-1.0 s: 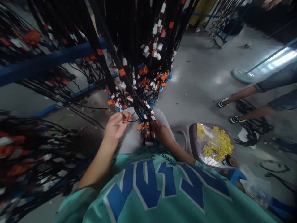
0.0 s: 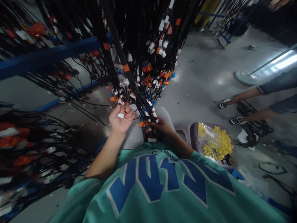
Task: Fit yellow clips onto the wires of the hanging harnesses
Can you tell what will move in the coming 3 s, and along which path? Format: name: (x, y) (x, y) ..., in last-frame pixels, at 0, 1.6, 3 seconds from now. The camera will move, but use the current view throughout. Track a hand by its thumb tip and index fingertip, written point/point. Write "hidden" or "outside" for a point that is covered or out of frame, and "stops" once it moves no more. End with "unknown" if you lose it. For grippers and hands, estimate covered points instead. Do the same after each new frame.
black wire harness with coloured connectors: (143, 107) (147, 104) (149, 101)
left hand: (120, 100)/(121, 114) (149, 119)/(151, 113) (132, 110)/(131, 105)

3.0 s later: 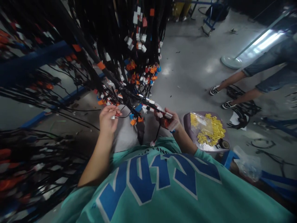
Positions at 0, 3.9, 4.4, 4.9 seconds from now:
black wire harness with coloured connectors: (135, 101) (133, 103) (141, 98) (143, 96)
left hand: (118, 112)/(116, 108) (150, 126)/(152, 124) (160, 120)/(157, 117) (161, 121)/(156, 118)
right hand: (162, 109)/(156, 110) (156, 127)/(155, 124) (206, 141)/(203, 140) (198, 128)/(197, 128)

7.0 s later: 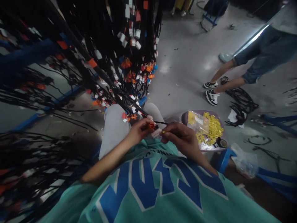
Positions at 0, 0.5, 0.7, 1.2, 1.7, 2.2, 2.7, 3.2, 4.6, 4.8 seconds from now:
small yellow clip: (162, 131) (152, 127) (151, 127) hidden hidden hidden hidden hidden hidden hidden
left hand: (155, 131)/(153, 125) (151, 130)/(154, 125) (150, 131)/(153, 126) (149, 131)/(153, 126) (149, 132)/(154, 127) (151, 134)/(155, 129) (151, 133)/(154, 129) (149, 138)/(152, 122) (151, 131)/(152, 128) (152, 131)/(151, 127)
right hand: (166, 134)/(166, 134) (153, 128)/(152, 130) (151, 129)/(152, 130) (150, 129)/(153, 130) (150, 129)/(153, 130) (152, 132)/(153, 125) (150, 130)/(151, 124) (151, 131)/(147, 122) (158, 134)/(151, 122) (174, 136)/(168, 135)

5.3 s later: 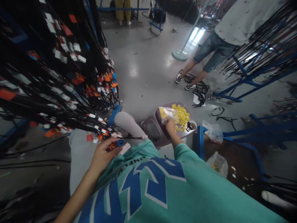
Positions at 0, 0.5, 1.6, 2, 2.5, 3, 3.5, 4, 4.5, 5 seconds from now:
black wire harness with coloured connectors: (84, 123) (84, 121) (85, 128) (84, 128) (82, 129) (83, 128) (82, 128) (83, 128) (85, 128) (89, 132)
small yellow clip: hidden hidden (158, 126) (127, 141) (125, 142) (126, 142) hidden hidden hidden hidden
left hand: (123, 146)/(121, 142) (123, 146)/(121, 143) (127, 147)/(127, 142) (126, 146)/(126, 140) (126, 146)/(126, 141) (126, 146)/(126, 140) (126, 147)/(127, 141) (127, 148)/(128, 144) (127, 149)/(129, 146) (133, 157)/(137, 153)
right hand: (167, 121)/(166, 121) (165, 119)/(167, 121) (158, 128)/(159, 127) (127, 143)/(128, 141) (125, 144)/(127, 142) (125, 145)/(127, 144) (126, 146)/(128, 145) (124, 149)/(128, 143) (125, 148)/(126, 143) (121, 143)/(119, 138)

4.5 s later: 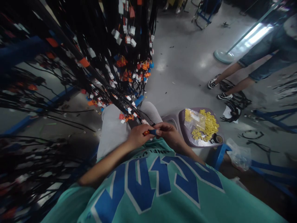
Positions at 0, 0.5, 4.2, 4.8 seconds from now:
black wire harness with coloured connectors: hidden hidden (34, 75) (87, 92)
left hand: (153, 135)/(155, 133) (157, 144)/(161, 141) unknown
right hand: (155, 133)/(155, 129) (151, 128)/(148, 123) (165, 118)/(159, 118) (164, 121)/(159, 119)

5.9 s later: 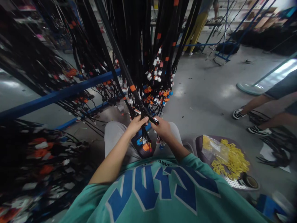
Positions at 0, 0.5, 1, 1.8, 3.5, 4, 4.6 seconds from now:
black wire harness with coloured connectors: (145, 116) (144, 116) (147, 113) (147, 113) (151, 109) (148, 111) (145, 112)
left hand: (148, 117)/(146, 123) (147, 129)/(143, 133) (149, 132)/(150, 124) (155, 124)/(156, 121) (153, 122)/(152, 118) (155, 125)/(157, 123) (155, 128)/(158, 124)
right hand: (152, 122)/(152, 121) (148, 129)/(147, 127) (148, 124)/(151, 127) (162, 122)/(159, 123) (213, 146)/(210, 148) (191, 152)/(192, 152) (162, 128)/(161, 125)

